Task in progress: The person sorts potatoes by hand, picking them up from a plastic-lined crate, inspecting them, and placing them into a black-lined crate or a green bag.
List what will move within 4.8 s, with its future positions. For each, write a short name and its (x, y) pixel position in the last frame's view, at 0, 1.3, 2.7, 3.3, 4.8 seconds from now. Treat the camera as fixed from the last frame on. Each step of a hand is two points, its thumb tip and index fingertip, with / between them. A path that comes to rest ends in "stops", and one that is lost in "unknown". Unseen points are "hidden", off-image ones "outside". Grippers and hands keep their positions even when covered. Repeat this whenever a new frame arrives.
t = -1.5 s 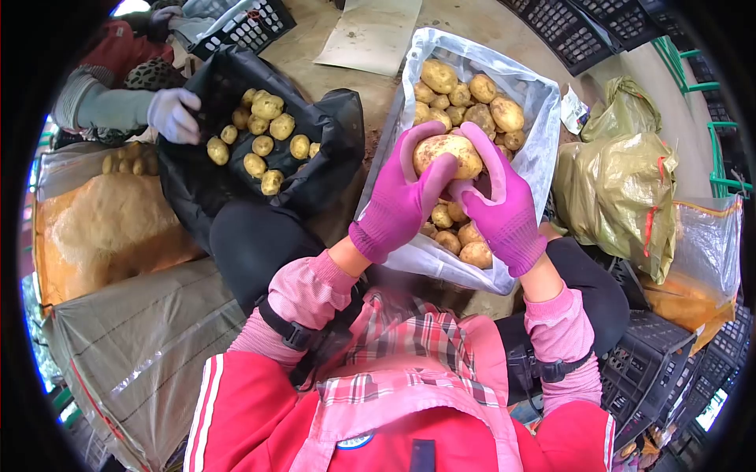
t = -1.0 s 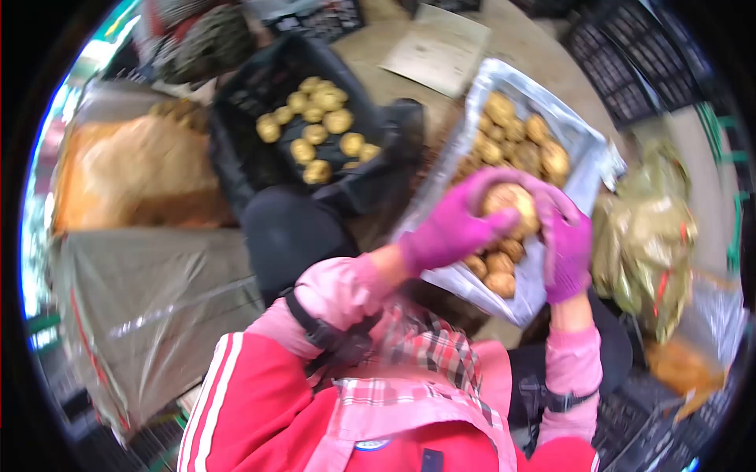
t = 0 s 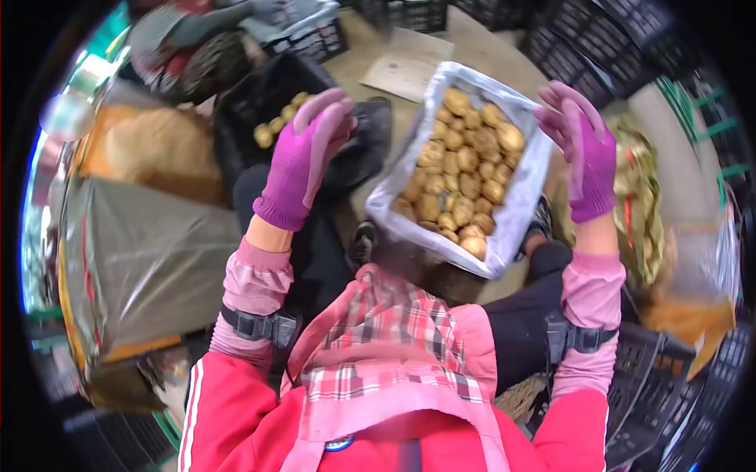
round speckled potato: hidden (474, 145) (461, 120) (448, 123) hidden
left hand: (332, 109)/(346, 97) (476, 174)/(477, 121) (449, 107)/(458, 98) (450, 113)/(452, 107) (415, 193)/(415, 189)
right hand: (571, 101)/(555, 88) (463, 139)/(481, 116) (474, 117)/(474, 110) (470, 123)/(467, 114) (602, 126)/(614, 107)

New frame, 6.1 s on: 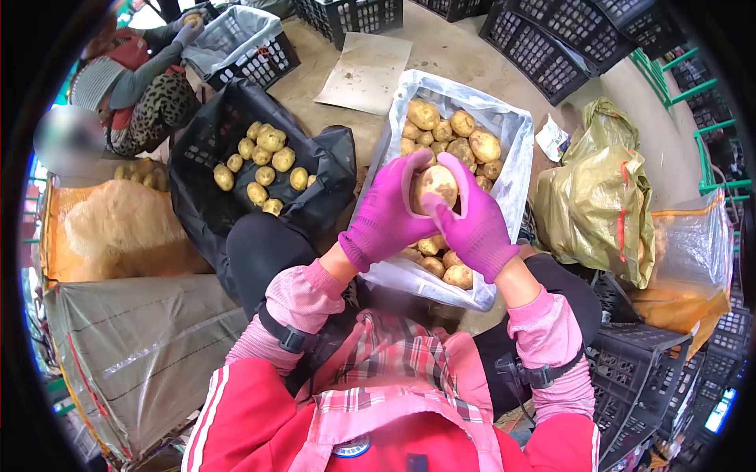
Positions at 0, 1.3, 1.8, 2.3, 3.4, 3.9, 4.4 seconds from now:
round yellow potato with a dark blemish: (435, 189) (437, 192) (434, 189) (424, 185) (431, 173) (412, 190) (264, 178)
left hand: (446, 219)/(426, 155) (443, 210)/(422, 150) (436, 206)/(415, 149) (404, 163)/(398, 151) (402, 158)/(406, 151) (367, 177)/(372, 169) (255, 186)/(279, 182)
right hand: (423, 204)/(442, 158) (438, 160)/(433, 151) (428, 167)/(424, 151) (417, 181)/(423, 144) (406, 187)/(429, 127) (365, 218)/(382, 163) (386, 228)/(382, 206)

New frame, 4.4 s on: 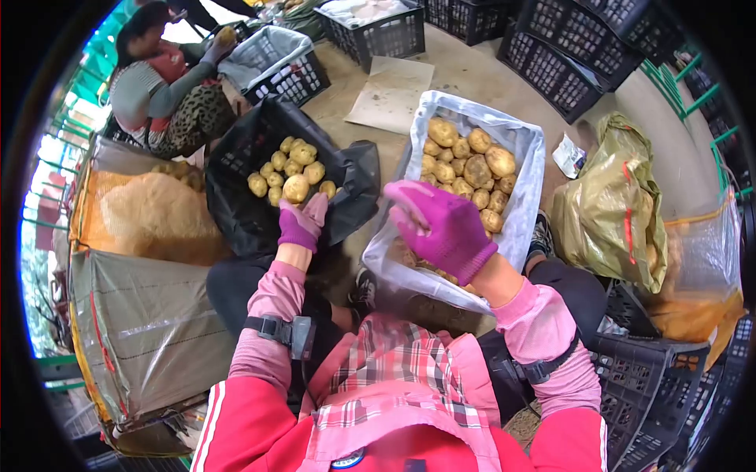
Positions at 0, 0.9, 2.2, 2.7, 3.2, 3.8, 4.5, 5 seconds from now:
large oblong yellow potato: (443, 131) (446, 129) (444, 168) (446, 174) (452, 176) (390, 158) (285, 195) (285, 195)
left hand: (287, 189)/(309, 189) (461, 135)/(434, 117) (417, 136)/(437, 139) (417, 141)/(443, 152) (425, 157)/(436, 158) (346, 140)/(369, 140) (481, 172)/(470, 154) (518, 172)/(517, 152)
right hand: (397, 214)/(394, 195) (495, 259)/(488, 200) (426, 184)/(453, 132) (426, 170)/(435, 141) (446, 147)/(464, 123) (444, 137)/(434, 133) (642, 146)/(617, 118) (631, 143)/(609, 127)

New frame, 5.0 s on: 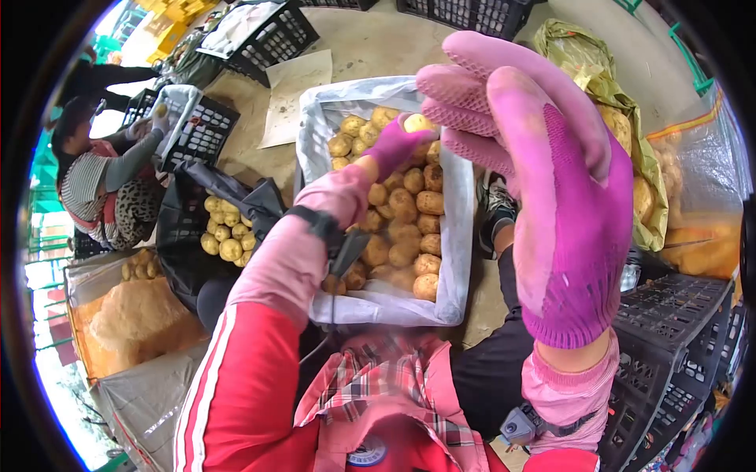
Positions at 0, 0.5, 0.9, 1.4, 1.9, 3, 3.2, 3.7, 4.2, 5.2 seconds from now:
large yellow potato with brown patches: (418, 125) (142, 307) (140, 261) (128, 272) (133, 265) (133, 263) (132, 265) (135, 275) (209, 247) hidden
left hand: (433, 144)/(425, 117) (252, 212)/(273, 183) (277, 198)/(287, 180) (254, 200)/(282, 184) (239, 210)/(259, 184) (250, 193)/(292, 195) (260, 202)/(301, 197) (274, 212)/(292, 187) (221, 243)/(230, 233) (384, 179)/(376, 139)
right hand: (517, 64)/(464, 48) (264, 249)/(297, 181) (280, 216)/(289, 172) (252, 232)/(266, 183) (276, 181)/(283, 173) (268, 230)/(269, 182) (264, 226)/(268, 185) (260, 206)/(269, 189) (276, 175)/(275, 153) (436, 147)/(413, 114)

